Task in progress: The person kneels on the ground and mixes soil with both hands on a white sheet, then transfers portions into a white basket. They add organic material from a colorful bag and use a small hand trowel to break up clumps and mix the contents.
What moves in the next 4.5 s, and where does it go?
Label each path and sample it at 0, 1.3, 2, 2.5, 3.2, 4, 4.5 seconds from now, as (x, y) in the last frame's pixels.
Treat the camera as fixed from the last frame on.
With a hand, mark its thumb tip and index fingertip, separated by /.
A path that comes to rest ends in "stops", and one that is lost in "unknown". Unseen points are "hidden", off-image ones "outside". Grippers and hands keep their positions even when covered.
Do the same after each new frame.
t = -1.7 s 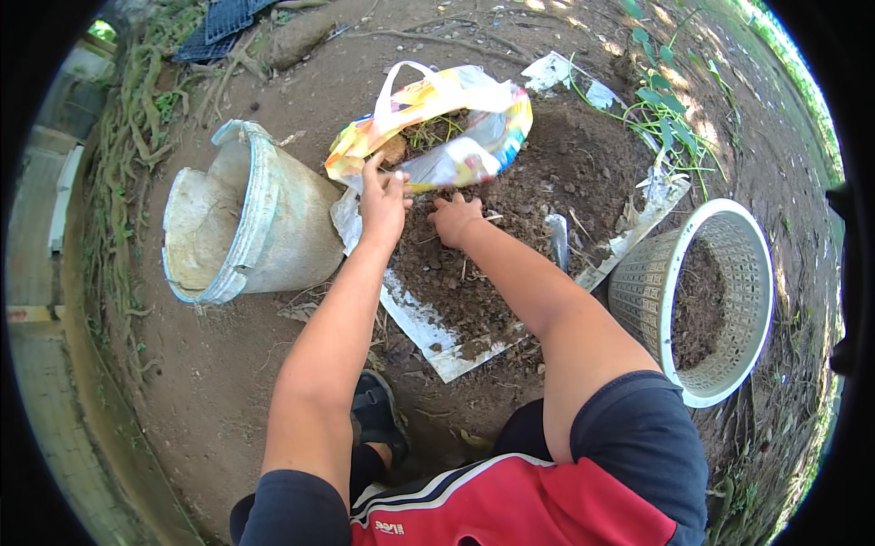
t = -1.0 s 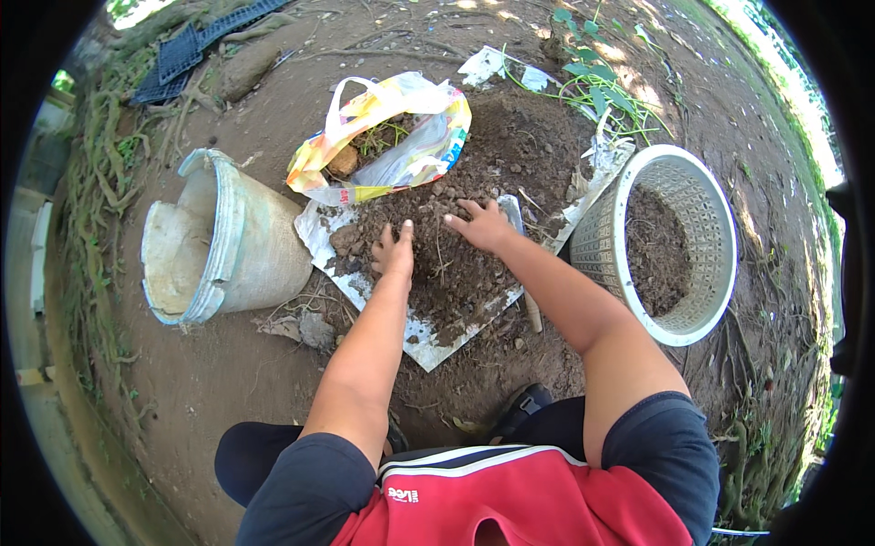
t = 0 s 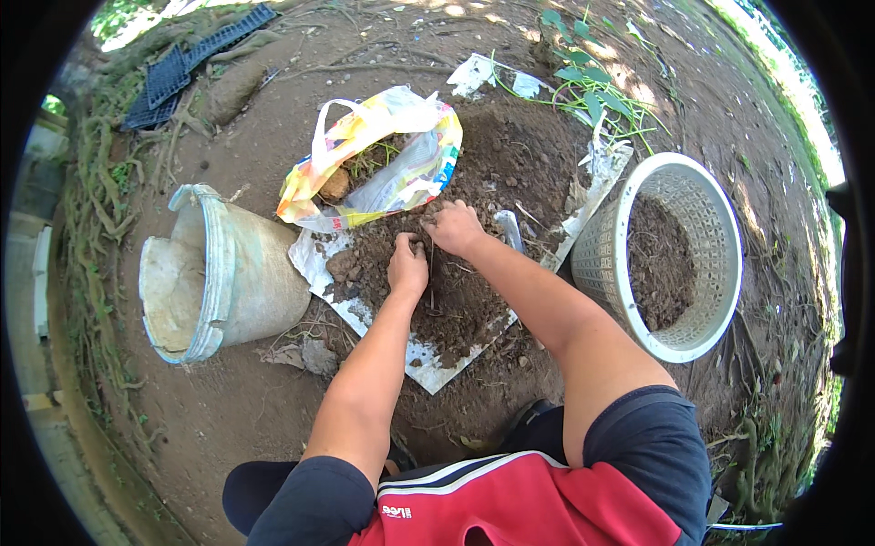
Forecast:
hand trowel with wooden handle: (510, 232) (510, 232) (510, 232) (510, 232) (510, 232) (518, 258) (543, 213)
left hand: (420, 250)/(411, 238) (436, 245)/(434, 238) (441, 255)/(406, 246) (422, 252)/(415, 235) (414, 273)/(389, 281) (426, 263)/(395, 252) (418, 262)/(387, 259)
right hand: (434, 231)/(436, 216) (436, 248)/(434, 245) (456, 259)/(485, 256) (443, 249)/(454, 233) (461, 218)/(483, 205) (523, 295)/(531, 289) (514, 233)/(528, 232)

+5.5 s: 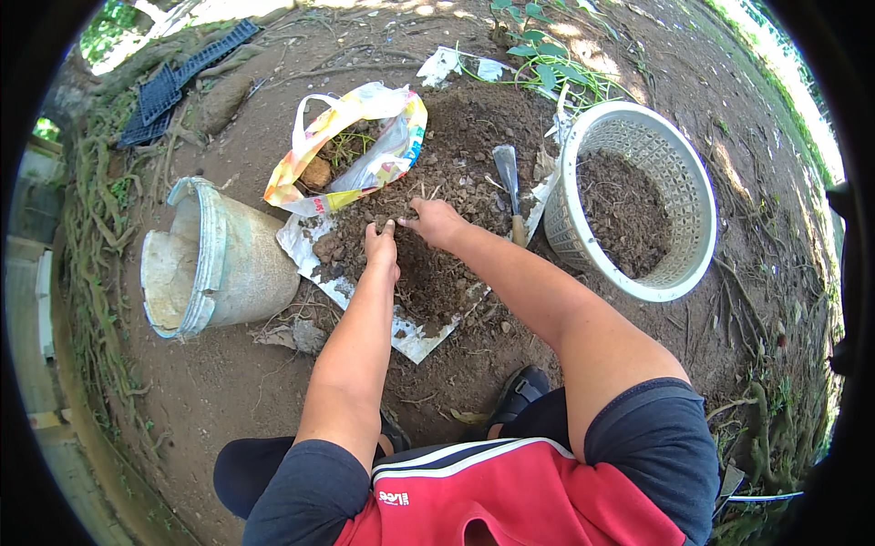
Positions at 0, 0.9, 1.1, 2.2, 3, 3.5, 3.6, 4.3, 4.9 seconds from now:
left hand: (390, 220)/(381, 219) (385, 253)/(364, 244) (396, 239)/(372, 241) (410, 274)/(372, 269) (398, 251)/(391, 260) (406, 240)/(388, 243) (401, 250)/(387, 243) (398, 250)/(395, 242) (375, 246)/(365, 217)
right hand: (401, 227)/(416, 214) (438, 254)/(434, 240) (459, 215)/(482, 214) (457, 256)/(468, 237) (433, 196)/(450, 184) (422, 231)/(416, 208) (423, 232)/(415, 206) (391, 229)/(396, 212) (419, 256)/(402, 227)

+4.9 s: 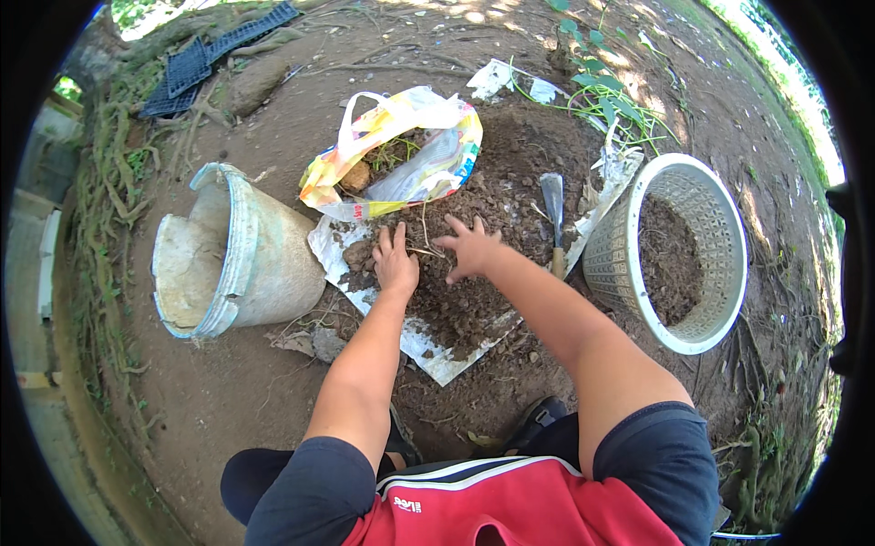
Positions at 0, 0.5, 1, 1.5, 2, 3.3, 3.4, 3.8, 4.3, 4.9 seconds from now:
left hand: (408, 259)/(401, 228) (401, 261)/(408, 247) (399, 277)/(395, 266) (442, 251)/(406, 245) (440, 252)/(424, 237) (444, 263)/(438, 244) (444, 259)/(441, 243) (439, 255)/(421, 249) (429, 240)/(402, 251) (434, 240)/(435, 238)
right hand: (455, 277)/(441, 244) (465, 235)/(455, 227) (478, 237)/(493, 225) (468, 241)/(498, 238) (464, 254)/(472, 224) (474, 253)/(469, 245) (473, 250)/(471, 243) (467, 240)/(474, 237) (489, 221)/(499, 233) (453, 236)/(466, 243)

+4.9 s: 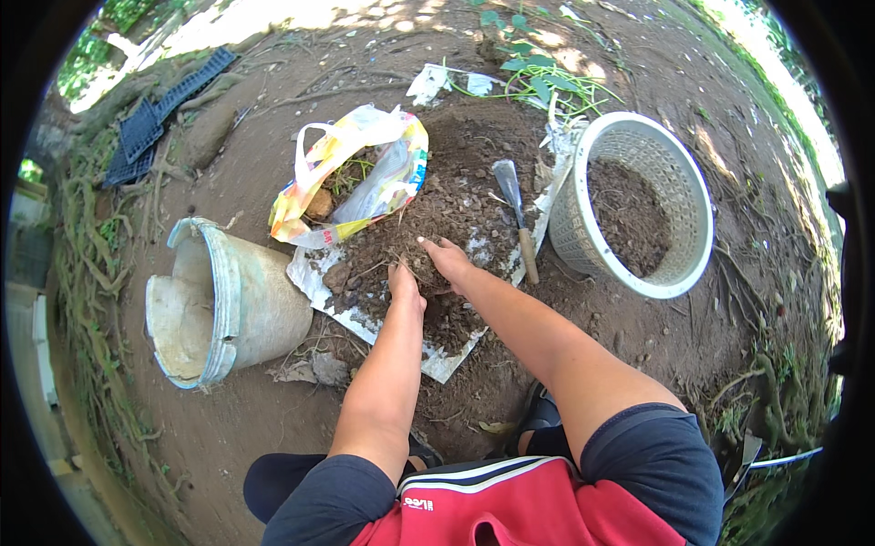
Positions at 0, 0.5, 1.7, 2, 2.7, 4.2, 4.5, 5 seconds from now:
left hand: (404, 248)/(406, 247) (436, 187)/(446, 186) (372, 266)/(374, 269) (411, 300)/(405, 300) (407, 275)/(413, 279) (531, 121)/(564, 123) (625, 118)/(601, 126) (424, 231)/(417, 230)
right hand: (421, 240)/(435, 245) (456, 186)/(468, 187) (446, 261)/(452, 261) (459, 284)/(474, 295) (403, 228)/(411, 215) (560, 132)/(571, 128) (636, 172)/(642, 171) (473, 216)/(477, 216)

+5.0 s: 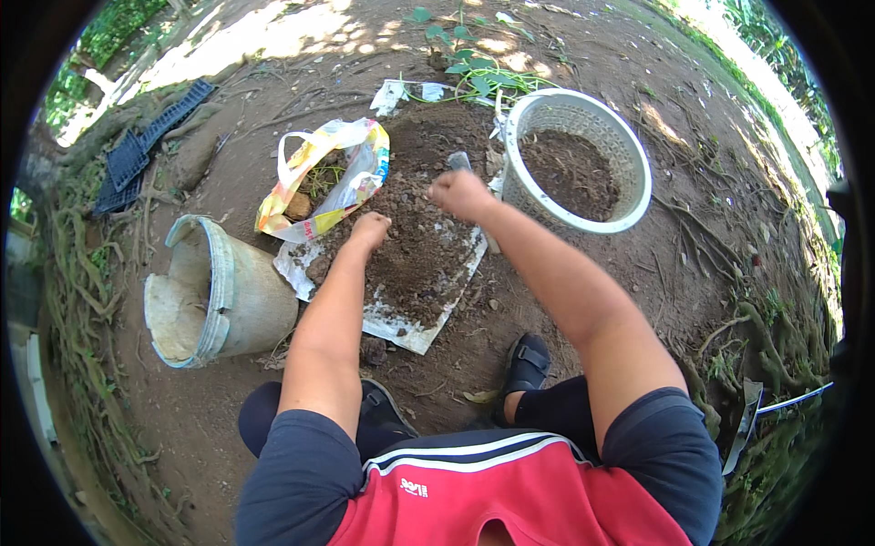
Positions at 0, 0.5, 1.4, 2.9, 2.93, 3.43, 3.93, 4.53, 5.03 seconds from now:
left hand: (392, 220)/(387, 221) (380, 234)/(365, 218) (385, 260)/(376, 250) (406, 194)/(403, 198) (397, 209)/(393, 212) (399, 271)/(381, 267) (375, 247)/(360, 237) (389, 265)/(384, 257) (394, 210)/(391, 204)
right hand: (430, 194)/(434, 196) (408, 261)/(420, 257) (411, 256)/(415, 235) (485, 144)/(476, 141) (463, 167)/(459, 161) (404, 294)/(428, 262) (383, 251)/(389, 234) (398, 260)/(395, 247) (414, 200)/(400, 200)

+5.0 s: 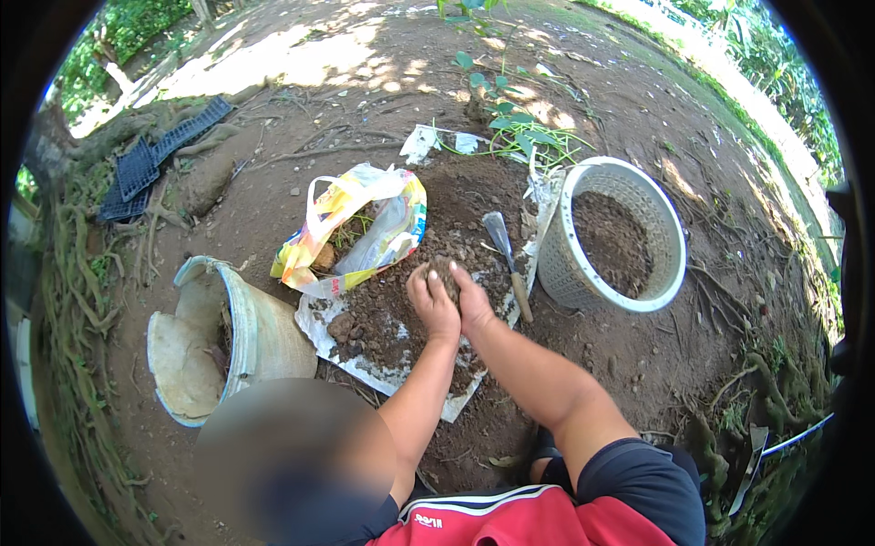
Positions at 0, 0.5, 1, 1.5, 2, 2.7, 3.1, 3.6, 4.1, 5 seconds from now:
colorful plastic bag: (353, 229) (353, 229) (353, 229) (353, 229) (353, 229) (353, 229) (353, 229) (353, 229) (353, 229) (329, 220)
left hand: (433, 275)/(429, 267) (611, 174)/(605, 173) (427, 305)/(418, 301) (435, 408)/(432, 378) (414, 333)/(408, 329) (458, 376)/(449, 369) (465, 387)/(457, 378) (468, 393)/(461, 383) (452, 365)/(447, 357) (362, 250)/(343, 228)
right hand: (454, 265)/(438, 264) (639, 182)/(623, 183) (508, 254)/(503, 249) (452, 374)/(456, 339) (447, 290)/(453, 278) (406, 288)/(403, 271) (403, 305)/(396, 278) (429, 263)/(434, 255) (425, 300)/(424, 282) (410, 303)/(404, 296)

